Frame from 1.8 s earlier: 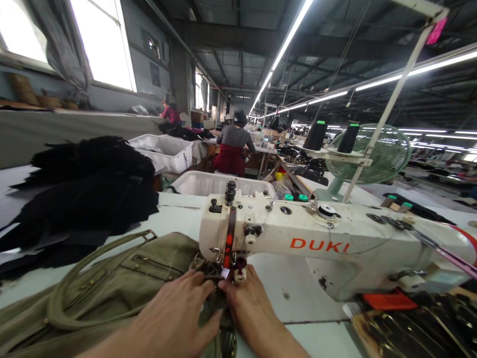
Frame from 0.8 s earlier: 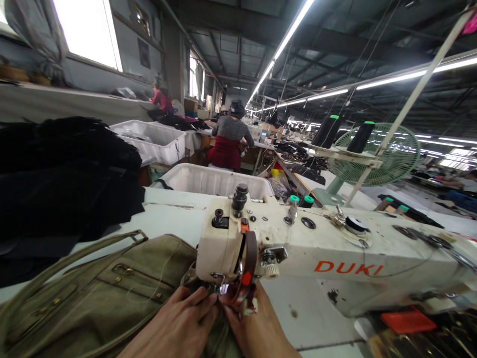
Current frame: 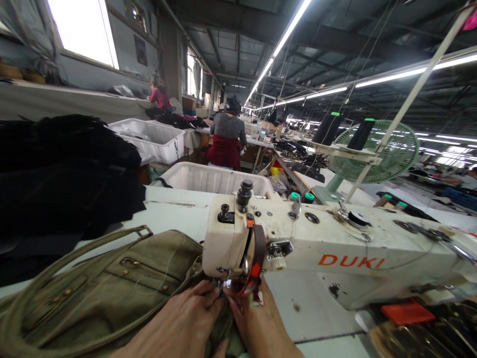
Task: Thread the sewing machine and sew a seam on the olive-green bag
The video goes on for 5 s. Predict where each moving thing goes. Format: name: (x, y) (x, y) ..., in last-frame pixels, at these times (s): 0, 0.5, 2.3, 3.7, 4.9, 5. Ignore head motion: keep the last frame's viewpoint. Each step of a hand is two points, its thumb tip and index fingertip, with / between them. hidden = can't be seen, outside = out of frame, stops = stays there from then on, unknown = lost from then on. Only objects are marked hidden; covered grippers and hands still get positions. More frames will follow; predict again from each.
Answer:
olive-green bag: (108, 293) (110, 294) (115, 338) outside hidden hidden
pink thread snips: (466, 255) (466, 255) (466, 255) (466, 255) (431, 238) (428, 237)
left hand: (211, 334)/(227, 303) (218, 332)/(225, 301) (205, 272)/(215, 279) outside outside outside
right hand: (234, 287)/(224, 283) (247, 285)/(237, 289) (244, 295)/(242, 271) outside (461, 247)/outside (467, 250)/outside

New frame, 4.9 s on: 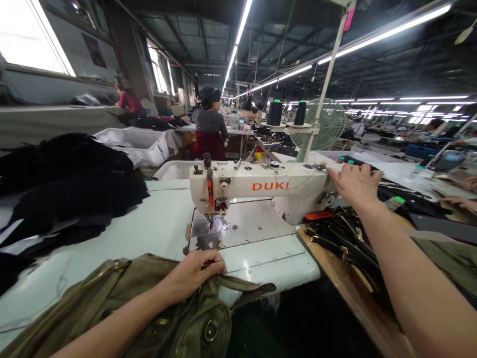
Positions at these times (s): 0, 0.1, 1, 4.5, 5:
olive-green bag: (130, 308) (130, 308) (129, 313) hidden outside
pink thread snips: (335, 175) (334, 174) (225, 285) (285, 285) (273, 238)
right hand: (329, 171)/(343, 173) (332, 172)/(344, 176) (226, 291)/(229, 293) (276, 280)/(282, 288) (243, 290)/(240, 293)

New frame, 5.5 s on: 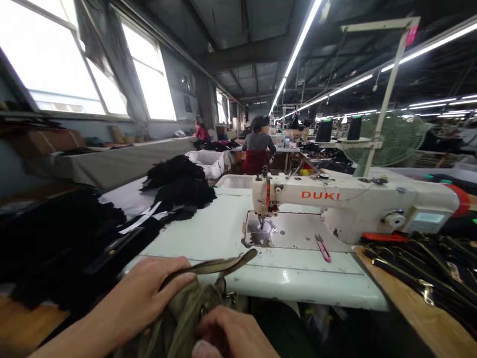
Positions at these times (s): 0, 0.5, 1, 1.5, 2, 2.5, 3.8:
olive-green bag: (183, 318) outside (279, 352) (251, 328) (238, 334) (256, 336) (261, 330)
left hand: (197, 269)/(189, 287) outside (261, 329)/(266, 310) (269, 270)/(269, 261) (240, 331)/(256, 290) (255, 348)/(257, 291) (274, 320)/(277, 316)
right hand: (192, 356)/(199, 342) (274, 335)/(265, 310) (301, 342)/(287, 312) (253, 305)/(277, 256) (305, 314)/(275, 286) (275, 311)/(252, 311) (279, 346)/(267, 323)

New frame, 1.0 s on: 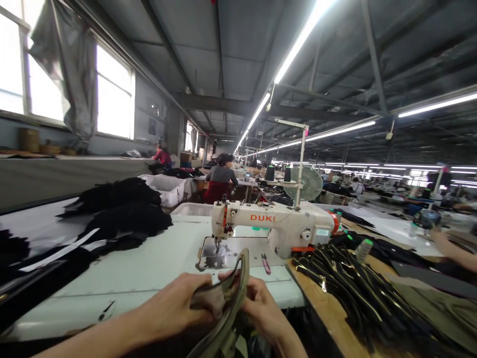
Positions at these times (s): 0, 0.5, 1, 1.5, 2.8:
olive-green bag: (220, 323) (201, 302) (192, 304) (204, 321) (207, 328)
left hand: (208, 315)/(213, 302) (218, 259)/(219, 255) (195, 293)/(208, 278) (202, 326)/(208, 292) (219, 316)/(223, 320)
right hand: (234, 299)/(228, 294) (205, 287)/(225, 252) (237, 279)/(221, 275) (220, 294)/(202, 307) (221, 327)/(214, 322)

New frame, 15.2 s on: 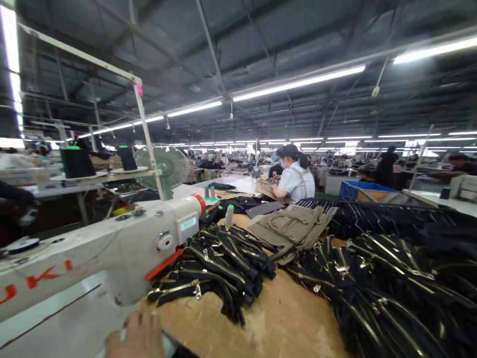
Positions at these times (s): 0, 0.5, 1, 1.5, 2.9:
beige thread cone with green top: (229, 216) (227, 216) outside hidden hidden

